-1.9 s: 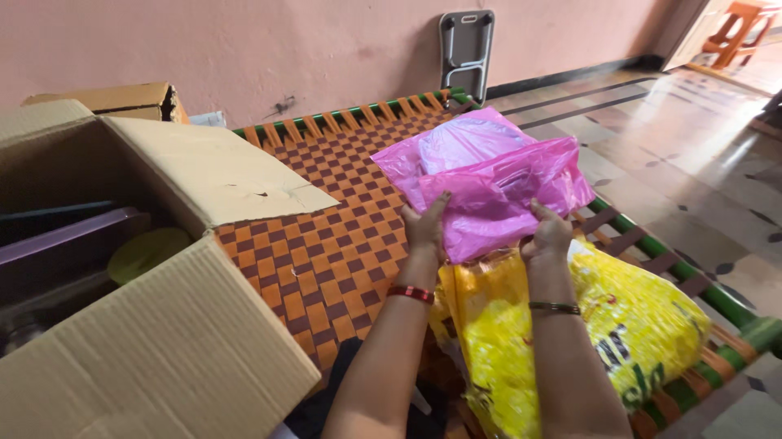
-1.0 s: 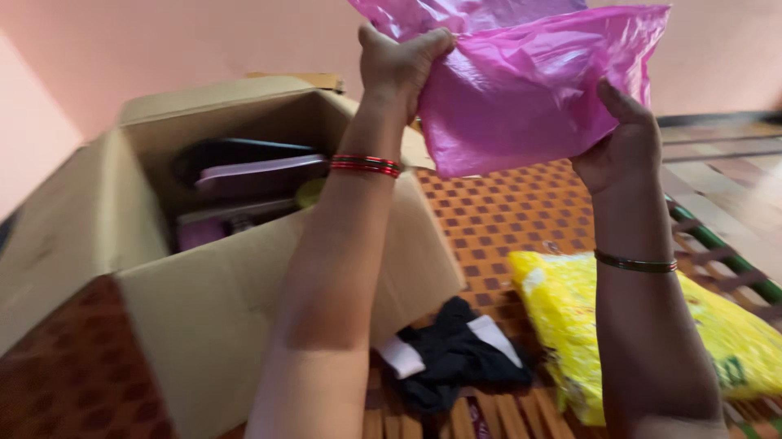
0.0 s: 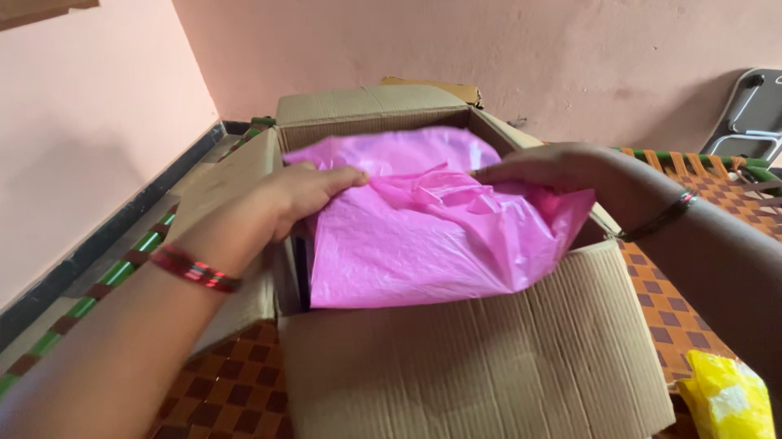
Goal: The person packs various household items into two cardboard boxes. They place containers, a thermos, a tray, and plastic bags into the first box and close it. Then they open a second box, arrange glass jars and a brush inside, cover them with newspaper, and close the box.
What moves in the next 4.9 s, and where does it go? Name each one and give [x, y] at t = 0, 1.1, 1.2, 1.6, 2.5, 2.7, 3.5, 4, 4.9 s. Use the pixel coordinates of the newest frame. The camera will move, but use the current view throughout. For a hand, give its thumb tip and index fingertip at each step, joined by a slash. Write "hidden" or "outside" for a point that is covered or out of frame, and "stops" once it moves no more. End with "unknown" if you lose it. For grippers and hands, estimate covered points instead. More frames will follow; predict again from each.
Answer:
pink plastic bag: [425, 219] [387, 252] [386, 256] [388, 269] [377, 260] [390, 255] [375, 244] [422, 226] [422, 226]
yellow printed rice sack: [728, 400] [728, 400] [728, 400] [728, 400] [728, 400] [728, 400] [728, 400] [728, 400] outside
left hand: [362, 175]/[345, 187] [350, 231]/[321, 228] [350, 240]/[325, 241] [351, 263]/[330, 263] [332, 277]/[326, 261] [334, 253]/[333, 244] [397, 245]/[401, 228] outside [643, 364]/[601, 339]
right hand: [479, 173]/[480, 200] [423, 238]/[446, 213] [422, 246]/[442, 209] [420, 265]/[430, 227] [418, 224]/[415, 198] [456, 211]/[447, 171] outside outside outside

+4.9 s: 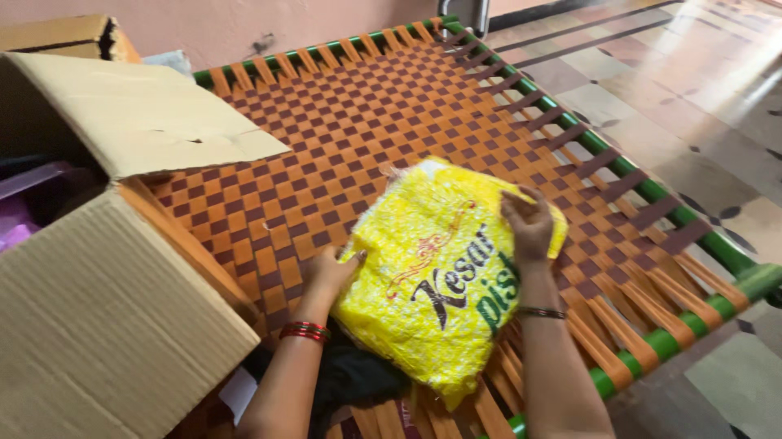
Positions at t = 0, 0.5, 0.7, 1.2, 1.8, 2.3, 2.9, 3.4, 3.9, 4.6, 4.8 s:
yellow printed rice sack: [446, 271] [446, 259] [450, 259] [444, 237] [463, 208] [386, 174] hidden outside outside outside outside
large cardboard box: [98, 244] [98, 244] [98, 244] [98, 244] [98, 244] [98, 244] [98, 244] [98, 244] [98, 244] [98, 244] [11, 327]
left hand: [365, 251]/[335, 242] [418, 234]/[376, 205] [416, 240]/[380, 221] [396, 222]/[385, 232] [472, 90]/[451, 51] outside unknown
right hand: [502, 205]/[515, 188] [508, 238]/[536, 221] [499, 233]/[525, 212] [498, 221]/[497, 211] [499, 214]/[535, 211] [504, 126]/[580, 110] unknown

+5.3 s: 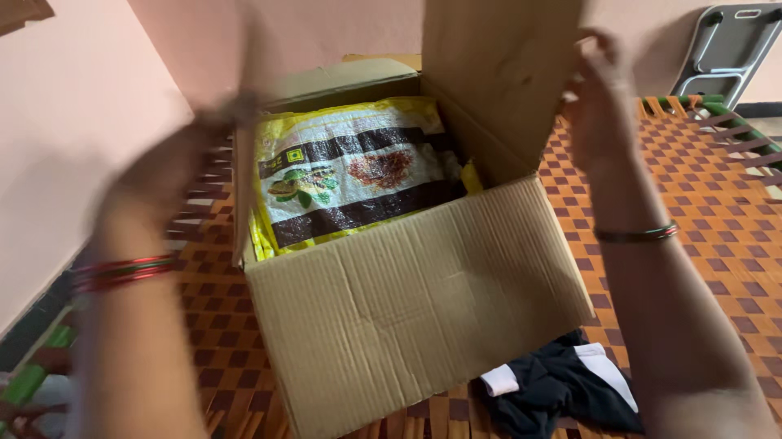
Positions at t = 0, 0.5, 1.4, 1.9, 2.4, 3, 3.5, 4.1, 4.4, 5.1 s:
large cardboard box: [391, 232] [378, 227] [371, 230] [312, 221] [301, 209] [231, 210] [188, 212] [240, 213] stops
small cardboard box: [385, 60] [385, 60] [385, 60] [385, 60] [385, 60] [385, 60] [385, 60] [368, 134] [364, 134] [386, 173]
left hand: [264, 185]/[247, 181] [330, 214]/[331, 168] [348, 234]/[308, 190] [180, 210]/[186, 210] [320, 239]/[284, 182] [197, 224]/[170, 202] [215, 193]/[196, 192] [408, 211]/[397, 209] [402, 225]/[391, 221] [382, 206]/[357, 192]
right hand: [573, 49]/[566, 42] [513, 206]/[483, 193] [485, 159]/[476, 119] [347, 248]/[371, 192] [447, 101]/[438, 116] [316, 178]/[323, 152] [354, 150]/[360, 126] [411, 148]/[410, 112] [411, 136]/[404, 116] [427, 198]/[441, 195]

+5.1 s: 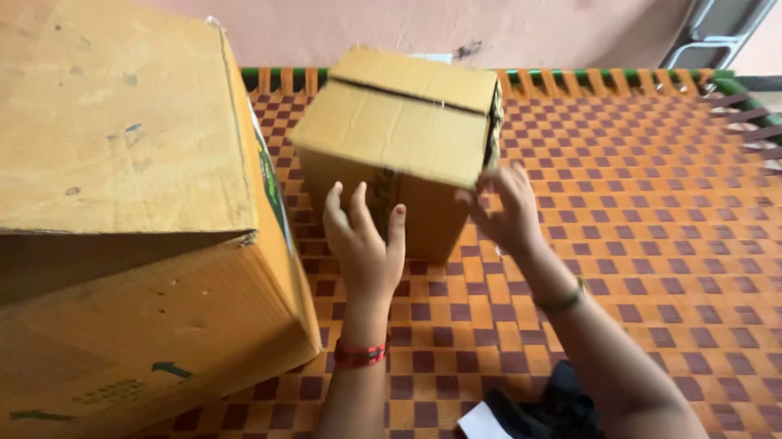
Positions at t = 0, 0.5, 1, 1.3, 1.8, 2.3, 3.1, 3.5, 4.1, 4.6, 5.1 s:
small cardboard box: [397, 152] [499, 260] [519, 275] [540, 294] [508, 269] [563, 249] [610, 243] [602, 229] [619, 228] stops
white bottle brush: hidden hidden hidden [507, 298] [507, 298] [507, 298] [690, 254] outside [466, 1] [387, 47] [468, 97]
left hand: [400, 209]/[361, 186] [423, 274]/[370, 199] [528, 363]/[474, 243] [456, 322]/[458, 250] [344, 290]/[355, 272] [424, 271]/[415, 266] [603, 222]/[567, 183] [565, 134]/[538, 80] [419, 215]/[404, 205] [407, 252]/[401, 242] [407, 251]/[403, 243]
right hand: [458, 194]/[479, 192] outside/[429, 436] [569, 345]/[608, 259] [707, 266]/[746, 232] [773, 273]/outside outside [603, 284]/[588, 280] outside [529, 12]/[515, 32] [402, 98]/[399, 81] [478, 141]/[475, 114]

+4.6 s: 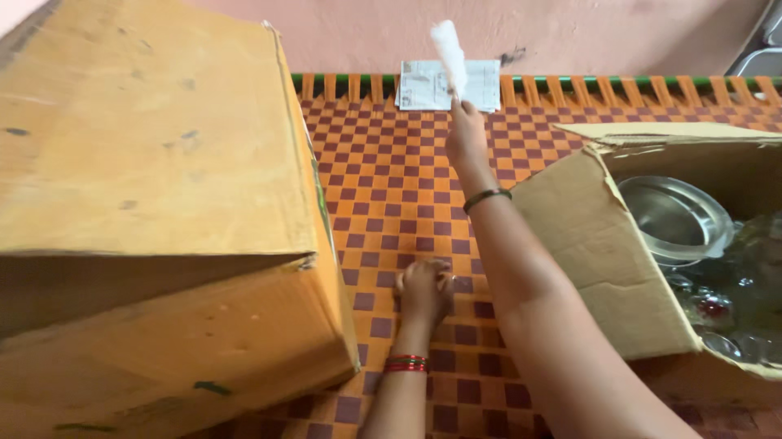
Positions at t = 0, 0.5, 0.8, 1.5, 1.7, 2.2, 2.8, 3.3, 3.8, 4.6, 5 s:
white bottle brush: [450, 59] [530, 114] [480, 130] [494, 110] [479, 119] [444, 178] [489, 132] [520, 276] [544, 290] hidden hidden
folded newspaper: [447, 85] [447, 85] [442, 82] [439, 85] [439, 85] [451, 112] [452, 117] [412, 228] [392, 208] [584, 136] [581, 159]
left hand: [451, 277]/[445, 266] [452, 276]/[447, 267] [455, 277]/[452, 269] [454, 274]/[452, 272] [455, 275]/[453, 273] [441, 268]/[433, 256] [437, 268]/[430, 258] [421, 259]/[376, 248] [399, 267]/[400, 240] [638, 238]/[690, 211] [623, 250]/[671, 230]
right hand: [458, 112]/[455, 94] [533, 161]/[531, 132] [506, 177]/[503, 171] [500, 157]/[509, 140] [504, 147]/[501, 145] [497, 163]/[497, 162] [510, 163]/[511, 163] [612, 321]/[577, 282] [519, 382]/[515, 323] outside outside

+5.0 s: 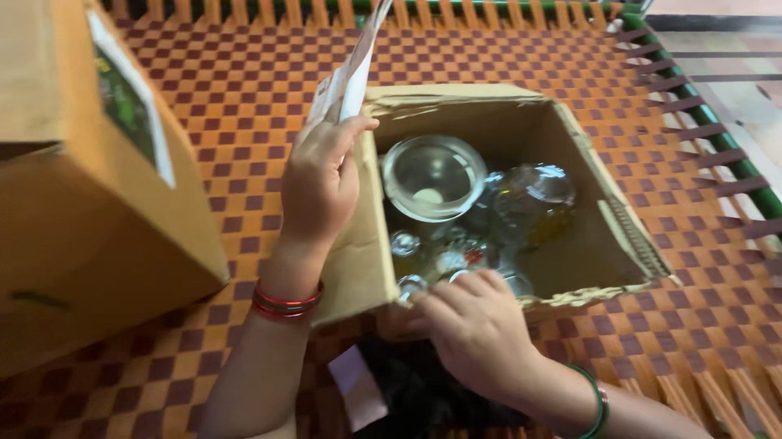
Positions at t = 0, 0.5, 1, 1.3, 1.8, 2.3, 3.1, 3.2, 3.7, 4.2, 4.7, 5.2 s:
white bottle brush: hidden hidden [287, 289] [246, 373] [506, 163] [461, 162] [473, 173] stops
folded newspaper: [352, 73] [263, 98] [258, 130] [226, 128] [326, 37] [380, 100] [381, 104] [380, 104] [379, 106] [374, 111] stops
small floral glass jar: [462, 252] [462, 252] [462, 252] [462, 252] [462, 252] [462, 252] [458, 241] [457, 240] [455, 233] stops
left hand: [348, 144]/[370, 121] [262, 177]/[279, 154] [236, 178]/[256, 155] [190, 170]/[217, 141] [323, 128]/[353, 88] [395, 178]/[434, 135] [400, 175]/[434, 134] [399, 177]/[433, 134] [399, 179]/[432, 140] [402, 176]/[432, 141] stops
right hand: [417, 316]/[414, 296] [325, 296]/[308, 293] [298, 309]/[280, 313] outside/[252, 352] [575, 210]/[553, 174] [487, 207]/[489, 183] [416, 243]/[414, 239] [428, 240]/[424, 237] [492, 264]/[448, 232] [491, 258]/[439, 234] [488, 251]/[449, 240] [492, 249]/[447, 222]

